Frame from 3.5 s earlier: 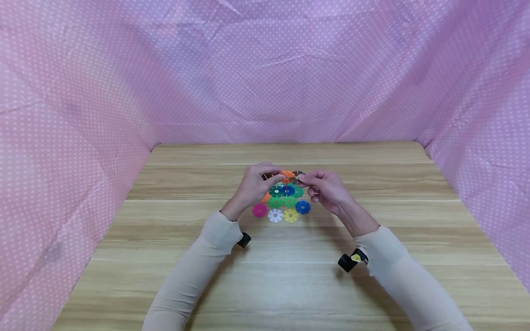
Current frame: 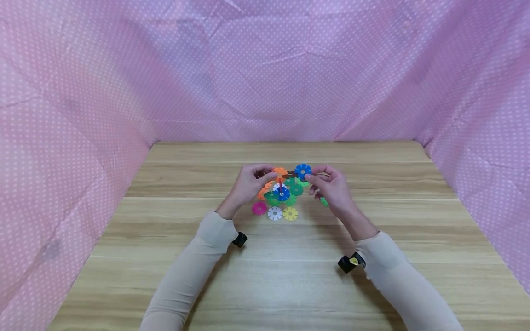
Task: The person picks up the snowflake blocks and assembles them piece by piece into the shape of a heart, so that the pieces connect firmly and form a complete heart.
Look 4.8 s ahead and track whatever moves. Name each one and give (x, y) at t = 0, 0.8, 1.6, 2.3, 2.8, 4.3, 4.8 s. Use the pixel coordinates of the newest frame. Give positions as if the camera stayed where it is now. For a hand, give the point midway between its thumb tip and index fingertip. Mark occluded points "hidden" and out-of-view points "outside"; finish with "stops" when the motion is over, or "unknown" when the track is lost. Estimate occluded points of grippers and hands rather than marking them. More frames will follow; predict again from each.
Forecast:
multicolored snowflake block chain: (281, 177) (281, 178) (280, 178) (280, 180) (282, 176) (288, 167) (293, 159)
blue snowflake block: (303, 172) (304, 176) (304, 179) (302, 183) (302, 181) (304, 180) (306, 176)
left hand: (276, 174) (277, 174) (277, 174) (278, 176) (278, 173) (258, 179) (260, 207)

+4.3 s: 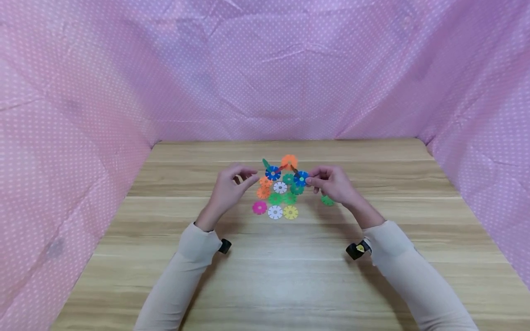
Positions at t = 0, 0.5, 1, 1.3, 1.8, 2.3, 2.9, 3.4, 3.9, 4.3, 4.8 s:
multicolored snowflake block chain: (287, 165) (292, 157) (292, 156) (292, 157) (292, 157) (286, 155) (287, 148) stops
blue snowflake block: (301, 178) (304, 174) (304, 173) (303, 173) (304, 173) (298, 171) (295, 167) stops
pink snowflake block: (260, 208) (260, 208) (260, 207) (260, 207) (261, 203) (281, 188) (283, 180) (285, 179) stops
left hand: (256, 177) (259, 204) (258, 208) (259, 210) (258, 204) (279, 192) (282, 186) stops
right hand: (306, 181) (308, 176) (308, 175) (308, 176) (308, 176) (302, 172) stops

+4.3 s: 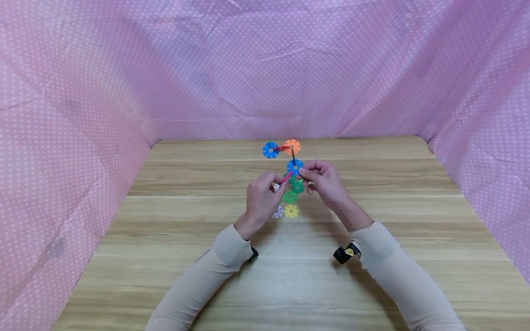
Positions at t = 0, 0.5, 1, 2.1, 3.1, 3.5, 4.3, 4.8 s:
multicolored snowflake block chain: (289, 148) (290, 149) (293, 147) (296, 146) (296, 148) (297, 148) (298, 143) (300, 139)
white snowflake block: (277, 211) (277, 211) (277, 211) (277, 211) (276, 212) (276, 211) (280, 189) (284, 183)
left hand: (285, 184) (287, 185) (288, 182) (276, 208) (273, 215) (273, 214) (275, 194) (281, 187)

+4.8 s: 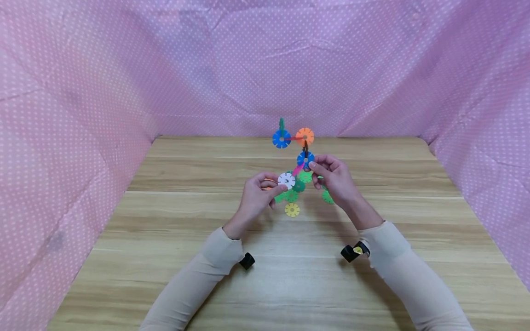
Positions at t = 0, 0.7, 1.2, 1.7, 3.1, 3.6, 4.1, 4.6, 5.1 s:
blue snowflake block: (306, 160) (304, 161) (302, 162) (304, 163) (312, 164) (316, 164) (318, 164) (319, 164) (316, 158)
pink snowflake block: (298, 169) (298, 170) (297, 171) (299, 172) (305, 174) (311, 174) (313, 174) (314, 174) (309, 167)
white snowflake block: (287, 181) (290, 181) (290, 181) (292, 182) (301, 182) (306, 184) (309, 184) (308, 183) (303, 176)
yellow snowflake block: (292, 210) (292, 210) (292, 210) (292, 210) (292, 210) (292, 210) (294, 210) (291, 210) (289, 187)
left hand: (282, 185) (285, 184) (285, 185) (287, 185) (288, 210) (288, 217) (291, 214) (287, 209) (284, 193)
right hand: (309, 163) (309, 164) (307, 165) (308, 166) (317, 167) (322, 167) (323, 167) (324, 167) (321, 161)

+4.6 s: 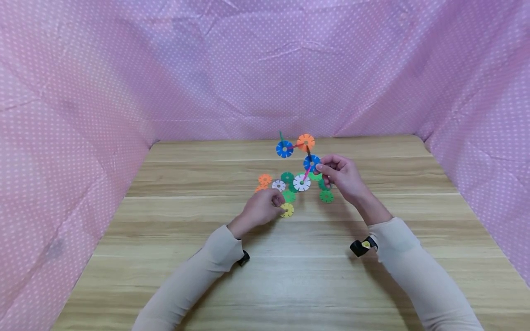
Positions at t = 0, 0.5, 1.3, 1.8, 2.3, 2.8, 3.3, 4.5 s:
multicolored snowflake block chain: (304, 144) (303, 137) (303, 138) (305, 138) (302, 135) (298, 127) (289, 120) (304, 123)
blue snowflake block: (312, 164) (309, 158) (308, 158) (308, 159) (305, 157) (301, 150) (294, 141) (311, 144)
pink snowflake block: (307, 174) (302, 167) (301, 167) (300, 167) (296, 165) (293, 158) (287, 150) (304, 155)
white snowflake block: (301, 182) (296, 175) (294, 176) (292, 176) (290, 174) (286, 167) (281, 160) (298, 165)
yellow snowflake block: (287, 210) (282, 187) (286, 185) (286, 185) (283, 183) (278, 176) (273, 169) (292, 177)
left hand: (283, 209) (279, 193) (283, 193) (282, 193) (279, 191) (274, 183) (271, 177) (263, 183)
right hand: (317, 166) (314, 160) (312, 161) (313, 162) (309, 160) (305, 153) (293, 160) (302, 168)

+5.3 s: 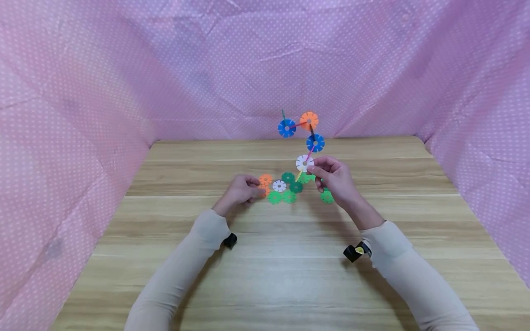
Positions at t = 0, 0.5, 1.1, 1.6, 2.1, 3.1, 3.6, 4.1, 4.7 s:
orange snowflake block: (263, 191) (261, 188) (269, 188) (284, 184) (287, 182) (290, 183) (288, 184) (288, 182) (288, 180)
left hand: (261, 190) (258, 191) (264, 189) (279, 187) stops

